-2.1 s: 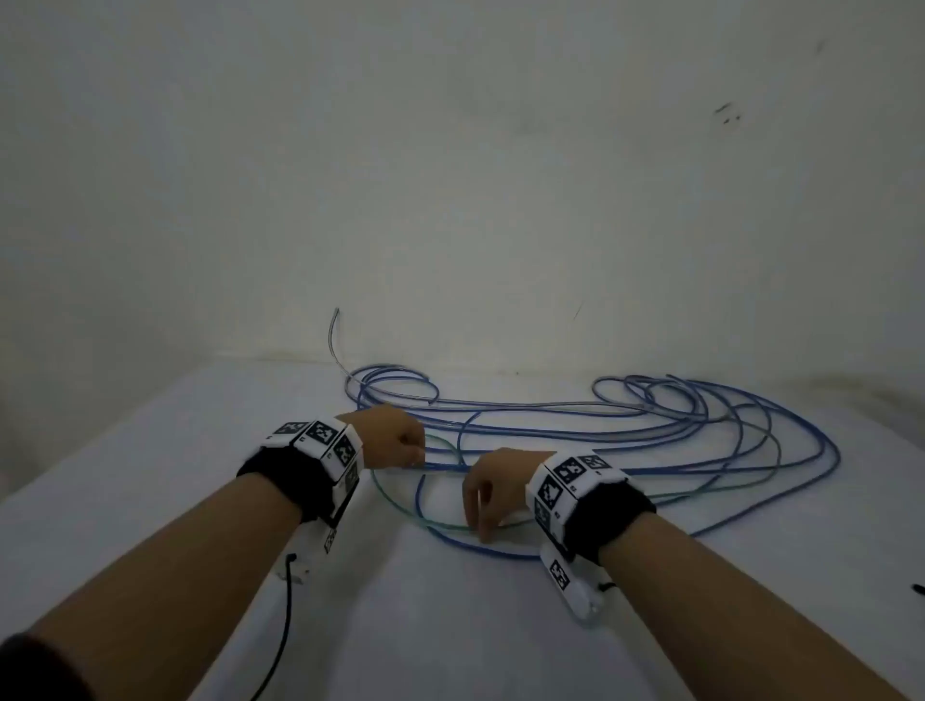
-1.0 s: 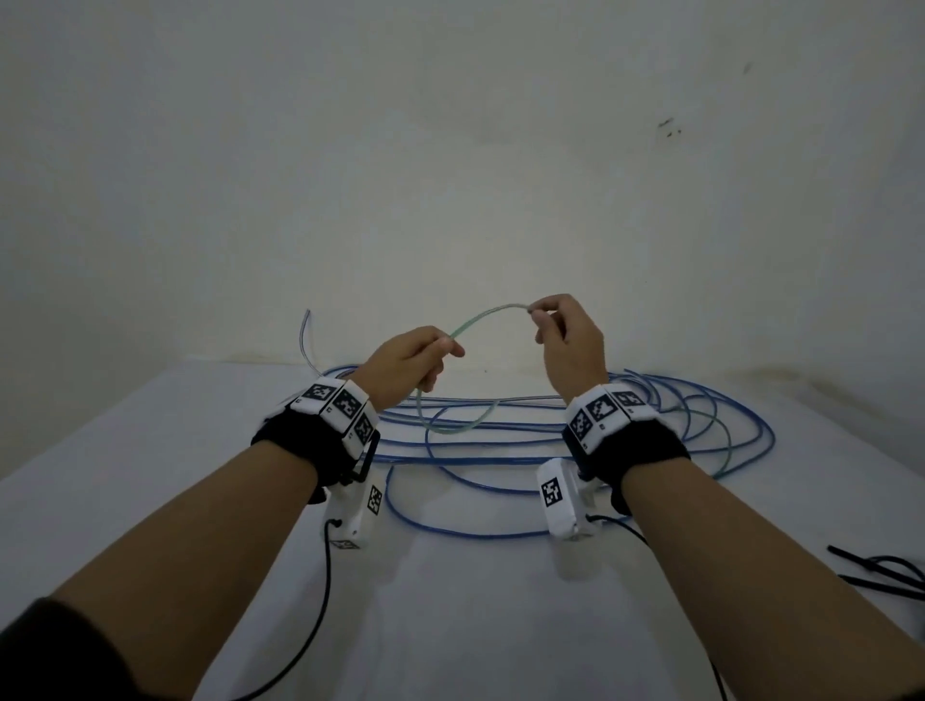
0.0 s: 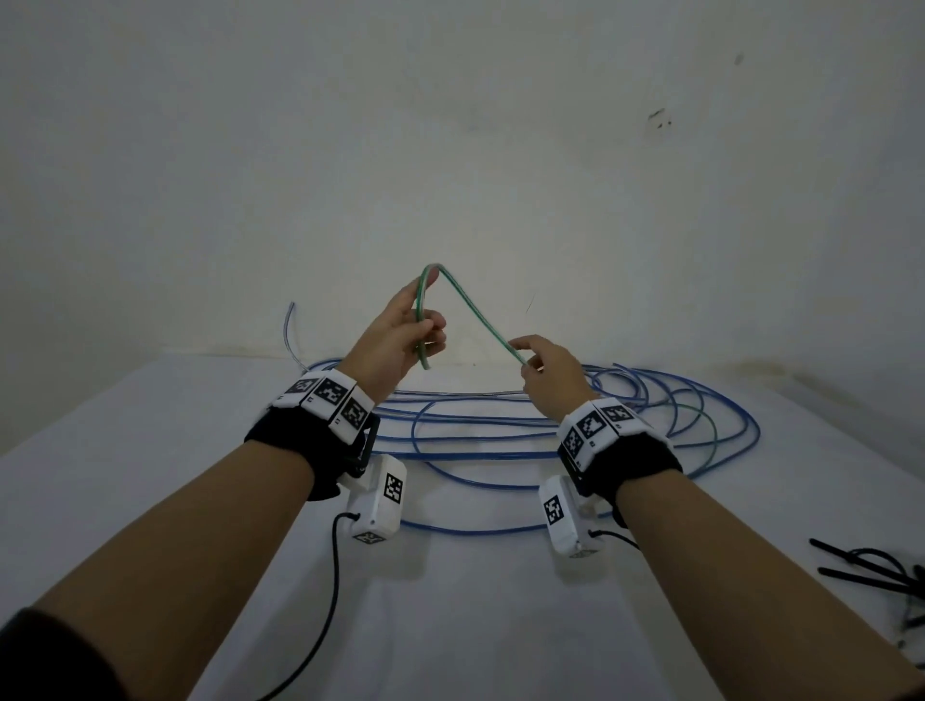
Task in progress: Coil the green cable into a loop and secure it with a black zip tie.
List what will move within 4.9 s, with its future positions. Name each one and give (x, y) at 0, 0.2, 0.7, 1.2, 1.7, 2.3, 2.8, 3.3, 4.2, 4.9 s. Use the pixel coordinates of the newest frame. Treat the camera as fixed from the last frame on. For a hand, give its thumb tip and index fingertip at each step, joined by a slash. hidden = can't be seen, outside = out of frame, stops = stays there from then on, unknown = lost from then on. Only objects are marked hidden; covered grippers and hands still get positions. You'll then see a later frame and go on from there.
green cable: (477, 311) (456, 336) (412, 381) (454, 372) (448, 346) (450, 335) (436, 319) (413, 335) (442, 368) (440, 376)
left hand: (428, 323)/(440, 273) (419, 305)/(439, 303) (393, 305)/(415, 306) (431, 363)/(445, 391) (417, 328)/(415, 359) (411, 323)/(401, 355) (391, 301)/(402, 320) (410, 294)/(425, 306) (422, 348)/(420, 377) (418, 356)/(426, 389)
right hand: (529, 363)/(510, 345) (514, 377)/(503, 369) (457, 398)/(451, 391) (466, 363)/(465, 363) (485, 371)/(488, 359) (512, 361)/(498, 353) (506, 373)/(501, 365) (452, 388)/(454, 383) (478, 363)/(475, 363) (469, 353)/(463, 376)

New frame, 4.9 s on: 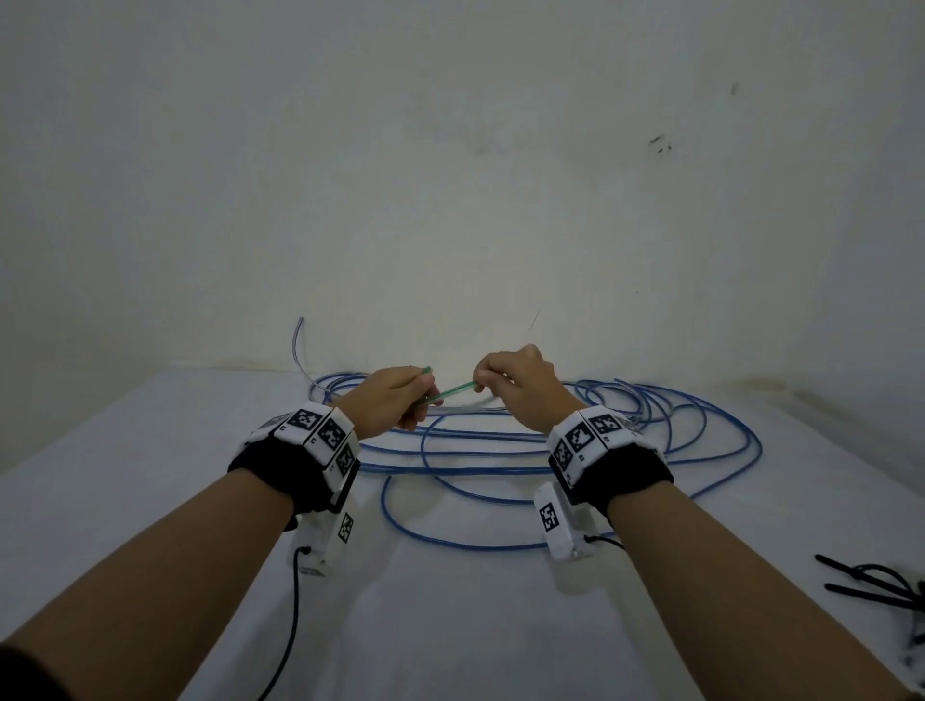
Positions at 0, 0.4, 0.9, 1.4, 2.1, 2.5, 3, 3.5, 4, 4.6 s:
green cable: (451, 392) (443, 388) (425, 370) (430, 355) (432, 355) (396, 355) (432, 383) (437, 397) (441, 373) (434, 368)
left hand: (430, 372)/(437, 404) (441, 354)/(446, 393) (402, 332)/(407, 357) (407, 324)/(416, 346) (406, 312)/(402, 342) (391, 302)/(401, 324) (433, 358)/(438, 385) (436, 352)/(429, 385) (419, 333)/(433, 358) (414, 328)/(436, 344)
right hand: (480, 369)/(474, 392) (471, 348)/(467, 363) (493, 369)/(490, 369) (500, 365)/(495, 373) (501, 378)/(485, 368) (478, 415)/(462, 410) (458, 387)/(449, 377) (475, 370)/(474, 375) (477, 387)/(477, 374) (462, 397)/(459, 396)

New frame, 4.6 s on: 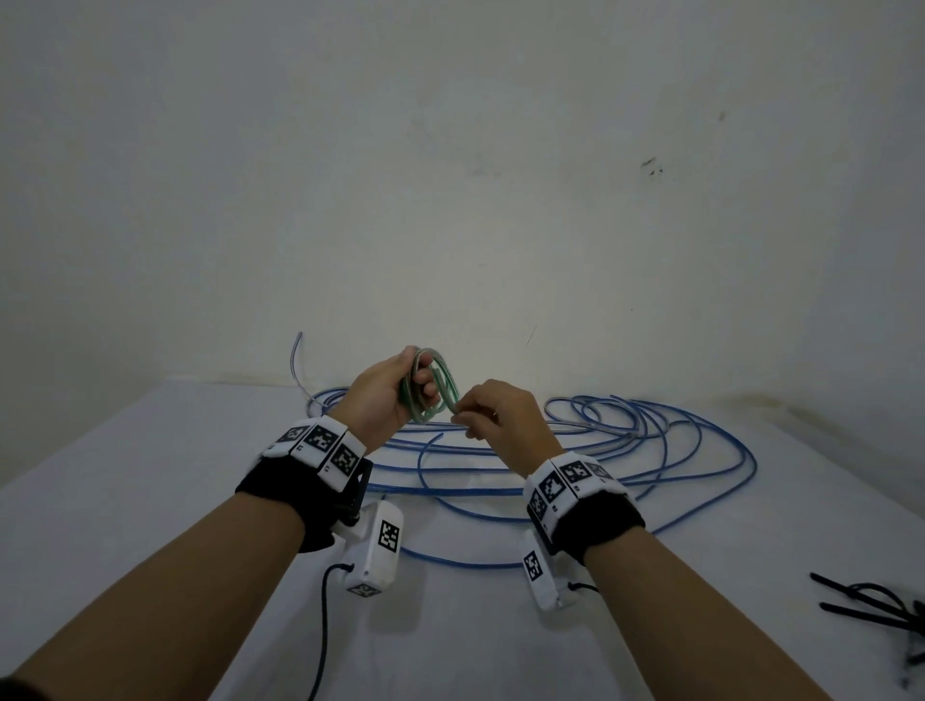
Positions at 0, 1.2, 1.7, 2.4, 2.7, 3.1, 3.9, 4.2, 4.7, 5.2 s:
green cable: (431, 384) (515, 422) (587, 430) (756, 470) (765, 489) (753, 493) (648, 445) (561, 438) (477, 441) (463, 428)
black zip tie: hidden (871, 599) (871, 599) (871, 599) (884, 606) (866, 573) (709, 417) (594, 392) (504, 385) (480, 373)
left hand: (411, 346)/(432, 361) (509, 366)/(525, 402) (579, 380)/(594, 414) (744, 429)/(750, 454) (758, 443)/(762, 472) (746, 447)/(751, 477) (625, 414)/(642, 433) (558, 397)/(566, 422) (481, 394)/(478, 417) (472, 380)/(468, 384)
right hand: (458, 414)/(455, 413) (527, 386)/(529, 385) (600, 394)/(606, 395) (880, 555)/(871, 549) (920, 612)/(894, 603) (882, 587)/(885, 590) (697, 432)/(697, 438) (587, 417)/(581, 410) (497, 403)/(491, 401) (487, 369)/(481, 381)

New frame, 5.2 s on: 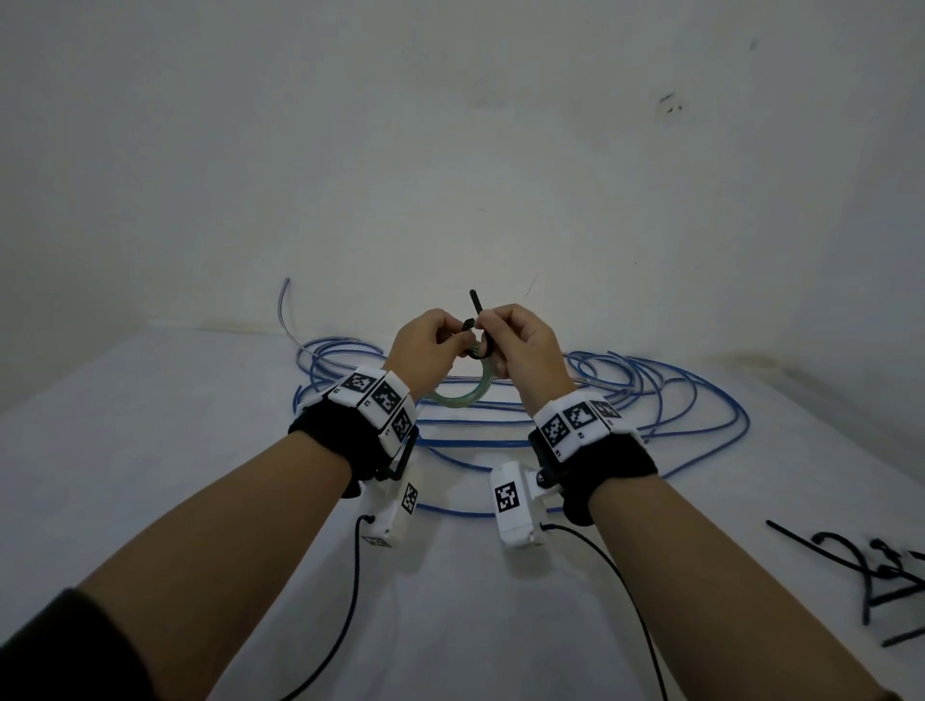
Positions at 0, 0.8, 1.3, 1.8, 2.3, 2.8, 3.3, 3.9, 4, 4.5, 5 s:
green cable: (460, 379) (449, 374) (450, 378) (453, 378) (462, 381) (462, 400) (482, 401) (470, 399) (469, 398) (402, 360) (265, 336)
black zip tie: (478, 321) (464, 339) (465, 343) (467, 348) (478, 357) (486, 349) (503, 342) (495, 331) (496, 326) (403, 301) (275, 278)
left hand: (470, 329)/(466, 333) (448, 320)/(449, 321) (449, 324)/(451, 327) (455, 334)/(459, 341) (467, 342)/(472, 347) (468, 352)/(477, 356) (489, 355)/(490, 362) (481, 362)/(479, 362) (481, 359)/(480, 361) (410, 315)/(403, 315) (266, 299)/(288, 293)
right hand: (486, 317)/(480, 329) (474, 337)/(470, 346) (472, 342)/(468, 353) (475, 335)/(472, 351) (488, 325)/(488, 333) (492, 328)/(494, 339) (503, 324)/(508, 334) (484, 337)/(494, 345) (484, 334)/(493, 342) (446, 311)/(441, 320) (278, 316)/(291, 311)

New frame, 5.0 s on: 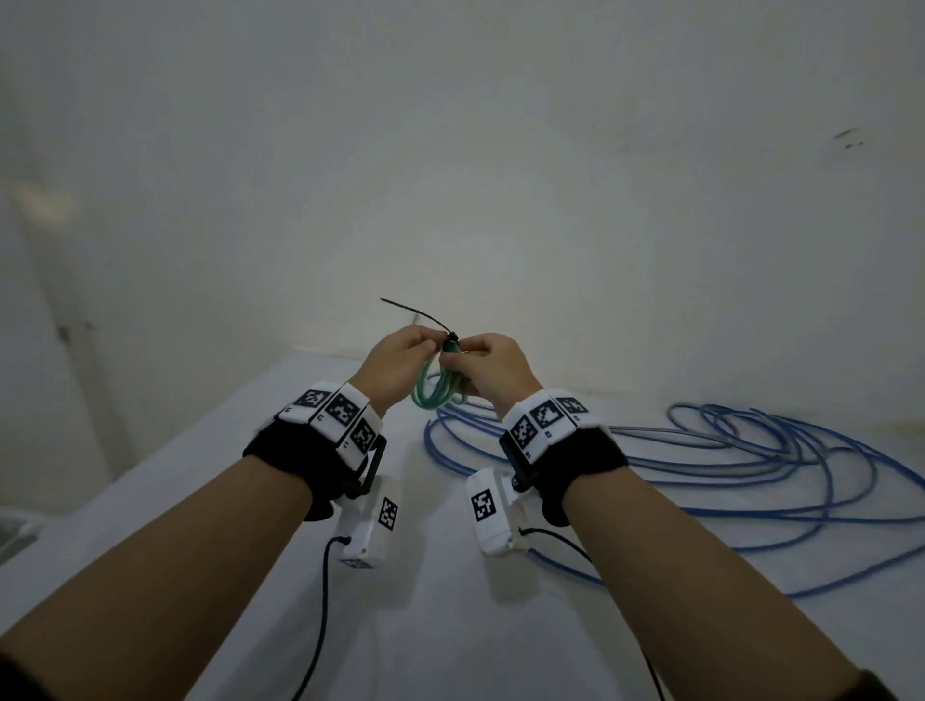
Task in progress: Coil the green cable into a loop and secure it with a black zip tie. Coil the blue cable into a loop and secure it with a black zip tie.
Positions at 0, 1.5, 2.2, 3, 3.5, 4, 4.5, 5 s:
green cable: (437, 380) hidden (301, 425) stops
black zip tie: (434, 321) (325, 386) stops
blue cable: (853, 577) (853, 577) (853, 577) (662, 544) (620, 381) (618, 349) (571, 410) (589, 402)
left hand: (426, 341)/(444, 335) (425, 375)/(421, 378) (580, 496)/(580, 485) (578, 453)/(564, 459) (558, 403)/(581, 427) (579, 353)/(607, 361) (572, 363)/(587, 373) (558, 387)/(558, 418)
right hand: (437, 358)/(448, 354) (456, 393)/(461, 404) (636, 511)/(629, 502) (622, 518)/(623, 519) (661, 386)/(656, 386) (656, 393)/(643, 398) (593, 424)/(586, 412) (621, 396)/(623, 397)

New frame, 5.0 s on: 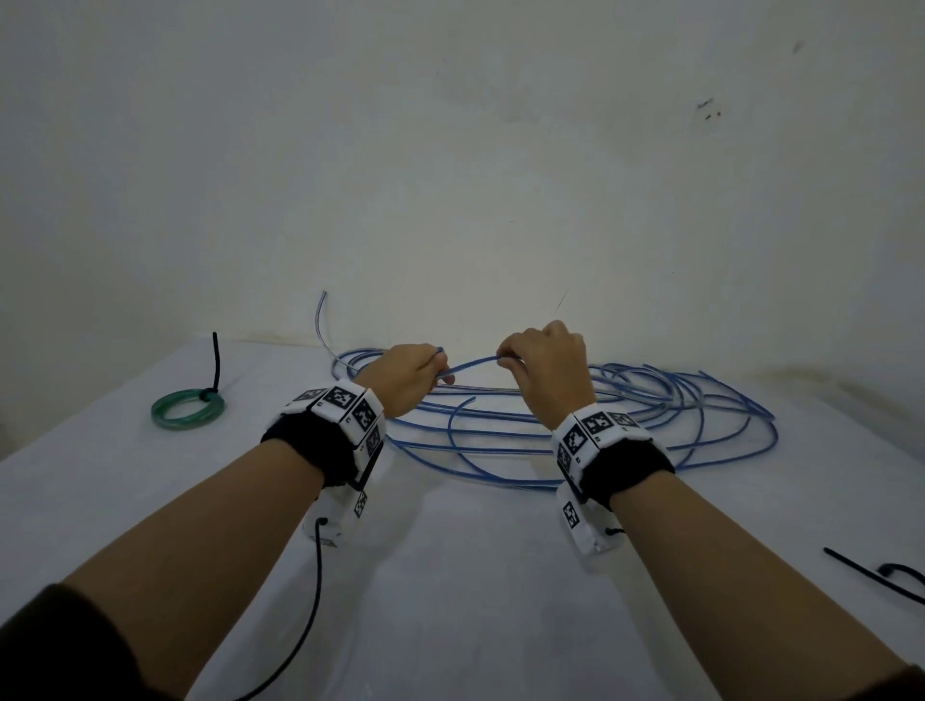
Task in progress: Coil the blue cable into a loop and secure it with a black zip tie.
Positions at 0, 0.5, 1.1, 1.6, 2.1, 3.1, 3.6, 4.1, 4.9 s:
blue cable: (474, 363) (466, 347) (439, 328) (435, 316) (427, 308) (443, 363) (443, 363) (426, 360) (421, 312)
left hand: (443, 350)/(446, 381) (432, 326)/(426, 361) (402, 307)/(393, 341) (402, 305)/(398, 324) (391, 286)/(398, 309) (431, 330)/(431, 356) (433, 338)/(437, 378) (420, 329)/(404, 360) (392, 282)/(409, 299)
right hand: (502, 354)/(505, 356) (505, 346)/(497, 352) (491, 345)/(488, 341) (498, 345)/(496, 348) (496, 358)/(494, 361) (454, 362)/(457, 359) (462, 355)/(465, 362) (482, 353)/(478, 357) (486, 347)/(478, 354)

